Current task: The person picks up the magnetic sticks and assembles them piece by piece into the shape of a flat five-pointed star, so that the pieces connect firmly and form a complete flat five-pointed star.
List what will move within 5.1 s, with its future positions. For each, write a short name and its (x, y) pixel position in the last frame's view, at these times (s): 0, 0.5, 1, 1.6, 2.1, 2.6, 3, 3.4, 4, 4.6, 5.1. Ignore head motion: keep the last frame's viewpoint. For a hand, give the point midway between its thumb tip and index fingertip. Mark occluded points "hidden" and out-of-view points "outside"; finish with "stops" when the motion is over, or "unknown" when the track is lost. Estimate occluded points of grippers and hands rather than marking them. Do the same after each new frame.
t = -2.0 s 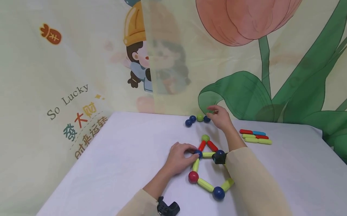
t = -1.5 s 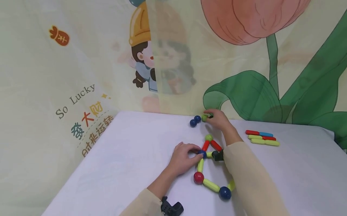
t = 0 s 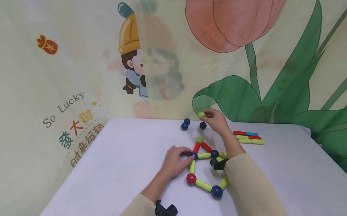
green magnetic ball: (202, 115) (209, 117) (220, 122) (238, 139) (241, 148) (241, 152) (240, 153) (238, 155) (235, 152) (223, 146) (211, 142)
right hand: (201, 115) (208, 116) (219, 121) (236, 138) (239, 147) (238, 151) (237, 153) (236, 153) (236, 153) (230, 160) (225, 159)

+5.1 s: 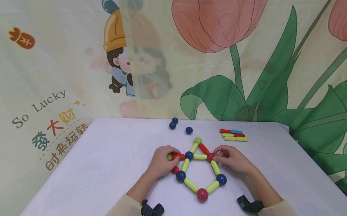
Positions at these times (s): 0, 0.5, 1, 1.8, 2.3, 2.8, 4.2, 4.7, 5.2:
yellow-green magnetic stick: (230, 139) (230, 139) (230, 139) (230, 142) (225, 148) (220, 157) stops
yellow-green magnetic stick: (242, 139) (242, 139) (242, 139) (242, 139) (242, 139) (242, 139) (242, 139) (238, 144) (236, 147)
right hand: (212, 157) (214, 150) (229, 144) (227, 145) (222, 150) (217, 160) (230, 142) (236, 146) (234, 149)

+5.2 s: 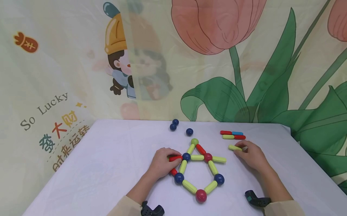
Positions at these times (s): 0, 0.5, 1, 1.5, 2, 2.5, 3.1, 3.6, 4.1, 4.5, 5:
yellow-green magnetic stick: (235, 148) (236, 144) (234, 142) (231, 154) (230, 167) (228, 171) stops
right hand: (235, 150) (234, 146) (233, 143) (229, 154) (228, 168) (227, 170) (229, 167) (226, 161) (226, 163) (226, 163) (225, 159)

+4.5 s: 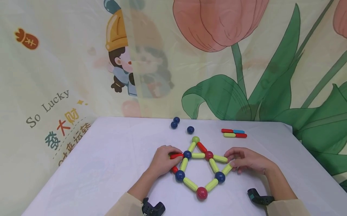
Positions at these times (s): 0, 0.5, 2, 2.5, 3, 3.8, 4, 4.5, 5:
dark blue magnetic ball: (190, 130) (190, 130) (191, 130) (191, 130) (193, 127) (196, 129) (198, 130) (205, 133) (215, 136)
right hand: (226, 161) (226, 157) (190, 125) (190, 129) (192, 126) (196, 128) (198, 129) (205, 132) (215, 134)

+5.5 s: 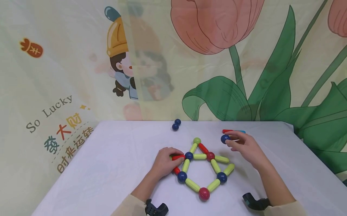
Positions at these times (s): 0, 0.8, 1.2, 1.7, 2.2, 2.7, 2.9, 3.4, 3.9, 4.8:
magnetic stick-and-ball star frame: (200, 170) (200, 171) (200, 170) (200, 170) (200, 171) (201, 169) (202, 169) (204, 168) (204, 166) (199, 162)
green magnetic ball: (197, 141) (197, 141) (197, 141) (197, 141) (197, 141) (195, 140) (193, 140) (186, 142) (180, 144) (169, 150)
yellow-green magnetic stick: (222, 159) (222, 159) (222, 159) (222, 159) (222, 159) (221, 157) (219, 155) (214, 148) (208, 144) (194, 140)
yellow-green magnetic stick: (229, 169) (229, 169) (229, 169) (229, 169) (229, 169) (228, 166) (227, 163) (223, 154) (217, 147) (203, 140)
dark blue magnetic ball: (225, 139) (236, 153) (235, 161) (234, 162) (233, 161) (232, 157) (230, 154) (223, 146) (214, 140) (197, 133)
left hand: (183, 157) (183, 157) (183, 157) (183, 157) (183, 157) (182, 156) (181, 156) (180, 156) (182, 157) (175, 147)
right hand: (225, 138) (235, 153) (234, 160) (234, 161) (232, 161) (232, 157) (231, 154) (225, 157) (221, 157) (210, 147)

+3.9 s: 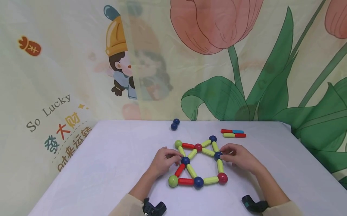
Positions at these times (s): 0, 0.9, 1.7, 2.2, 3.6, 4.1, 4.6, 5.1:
magnetic stick-and-ball star frame: (203, 165) (198, 161) (195, 164) stops
green magnetic ball: (178, 144) (168, 150) (165, 154) stops
yellow-green magnetic stick: (206, 143) (192, 139) (187, 142) stops
yellow-green magnetic stick: (215, 147) (201, 140) (197, 143) stops
dark blue magnetic ball: (213, 139) (196, 133) (191, 136) stops
yellow-green magnetic stick: (229, 135) (229, 135) (229, 135) (230, 138) (221, 145) (215, 151) stops
left hand: (180, 157) (174, 147) (174, 151) stops
right hand: (219, 156) (208, 147) (204, 150) (229, 139) (219, 147) (213, 155) (212, 156) (216, 154)

